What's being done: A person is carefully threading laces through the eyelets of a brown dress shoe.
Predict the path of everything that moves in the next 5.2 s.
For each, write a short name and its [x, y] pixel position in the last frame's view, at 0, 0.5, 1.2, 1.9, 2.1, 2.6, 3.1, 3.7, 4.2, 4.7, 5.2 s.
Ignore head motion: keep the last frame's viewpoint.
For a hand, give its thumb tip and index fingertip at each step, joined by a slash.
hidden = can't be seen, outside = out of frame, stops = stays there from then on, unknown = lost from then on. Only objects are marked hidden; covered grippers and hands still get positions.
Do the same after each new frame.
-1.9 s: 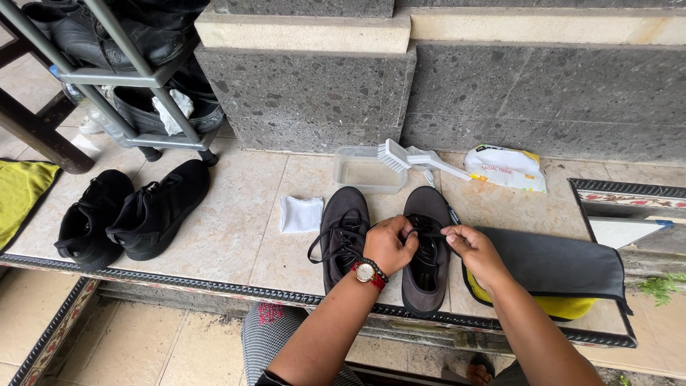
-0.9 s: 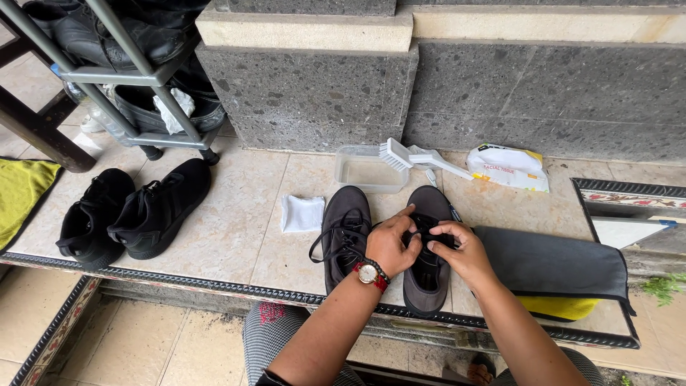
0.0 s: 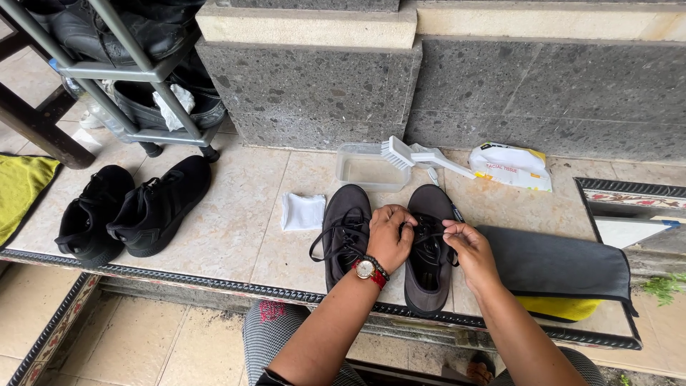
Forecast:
black shoelace: [431, 237] [438, 235] [430, 239] [464, 250] [469, 249] [435, 238] [436, 230] [436, 235] [435, 236] [426, 234] [429, 236]
left hand: [409, 224]/[415, 223] [408, 231]/[414, 221] [419, 237]/[413, 232] [420, 241]/[413, 222] [424, 245]/[416, 222] [418, 244]/[416, 236] [409, 238]/[412, 233] [423, 244]/[425, 233] [429, 241]/[429, 236] [410, 219]/[407, 215] [422, 239]/[424, 233]
right hand: [445, 236]/[445, 232] [458, 234]/[460, 229] [432, 244]/[435, 235] [483, 226]/[485, 222] [504, 221]/[512, 213] [425, 257]/[444, 237] [455, 244]/[459, 244] [447, 247]/[452, 248] stops

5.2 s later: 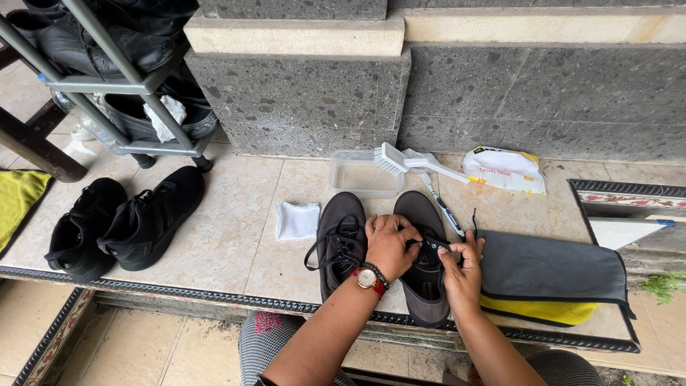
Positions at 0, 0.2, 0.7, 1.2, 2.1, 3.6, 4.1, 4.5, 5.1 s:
black shoelace: [423, 241] [425, 240] [412, 233] [422, 238] [406, 228] [418, 233] [417, 233] [407, 228] [416, 230]
left hand: [417, 245]/[418, 239] [420, 237]/[418, 235] [376, 215]/[378, 212] [418, 246]/[415, 236] [392, 217]/[379, 207] [412, 245]/[409, 242] [407, 234]/[408, 233] [386, 223]/[385, 216] [408, 233]/[402, 234]

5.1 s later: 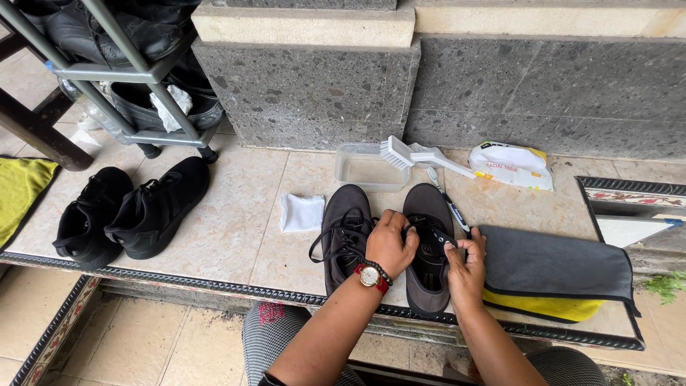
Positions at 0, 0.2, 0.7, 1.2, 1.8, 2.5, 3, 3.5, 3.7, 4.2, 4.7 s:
black shoelace: [421, 226] [423, 226] [426, 227] [437, 224] [424, 223] [423, 223] [431, 221] [424, 226] [425, 223] [436, 222] [448, 229]
right hand: [448, 246]/[454, 245] [444, 246]/[451, 242] [423, 231]/[430, 221] [460, 218]/[467, 219] [424, 223]/[427, 221] [424, 228]/[423, 223] [443, 225]/[439, 223] [424, 225]/[425, 220] [421, 227]/[420, 213] [448, 221]/[454, 215] [488, 224]/[486, 217]

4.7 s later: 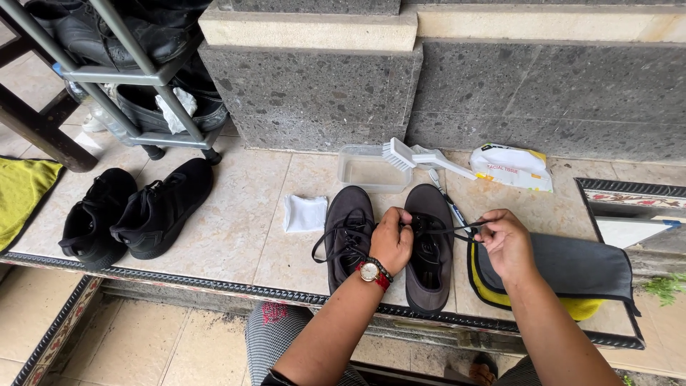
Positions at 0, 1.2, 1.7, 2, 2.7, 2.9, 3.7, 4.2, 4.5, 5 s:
black shoelace: [450, 229] [439, 230] [433, 231] [431, 231] [451, 235] [432, 234] [431, 237] [447, 233] [433, 235] [431, 229]
left hand: [407, 227]/[408, 218] [411, 234]/[412, 222] [423, 234]/[409, 230] [419, 228]/[410, 232] [416, 224]/[409, 228] [416, 226]/[409, 230] [419, 236]/[410, 221] [417, 234]/[412, 218] [419, 239]/[412, 226] [412, 234]/[406, 234]
right hand: [490, 224]/[488, 217] [451, 220]/[447, 223] [441, 229]/[445, 224] [428, 234]/[429, 229] [473, 221]/[473, 221] [432, 238]/[435, 227] [439, 241]/[439, 244] [475, 222]/[480, 224] [439, 238]/[457, 219] [450, 244]/[455, 244]

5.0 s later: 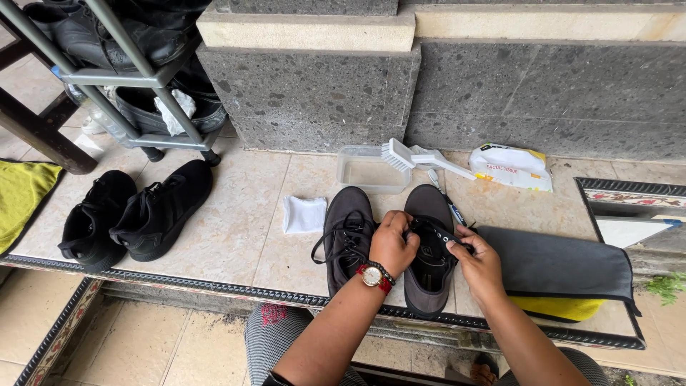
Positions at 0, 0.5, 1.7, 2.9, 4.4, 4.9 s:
left hand: [412, 233]/[406, 233] [420, 236]/[424, 228] [428, 243]/[423, 239] [426, 241]/[423, 238] [425, 240]/[421, 237] [428, 228]/[424, 230]

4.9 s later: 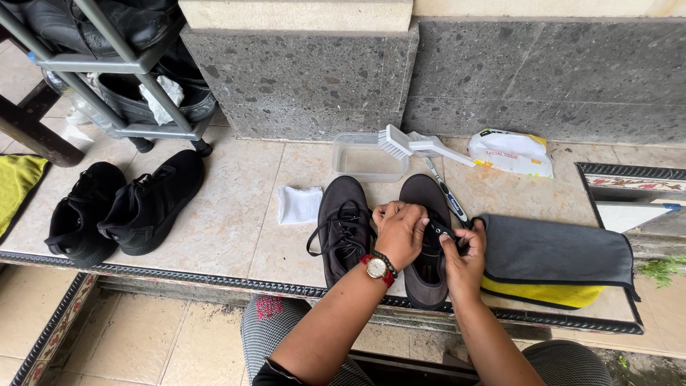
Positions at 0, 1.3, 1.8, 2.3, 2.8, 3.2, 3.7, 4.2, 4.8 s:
black shoelace: [429, 221] [426, 220] [421, 219] [413, 220] [424, 221] [425, 222] [428, 220] [429, 218] [420, 220]
left hand: [428, 217]/[424, 219] [420, 210]/[412, 215] [399, 199]/[402, 206] [384, 201]/[384, 203] [420, 233]/[416, 217] [419, 230]/[416, 227] [418, 222]/[416, 218] [410, 214]/[415, 213] [397, 203]/[396, 199]

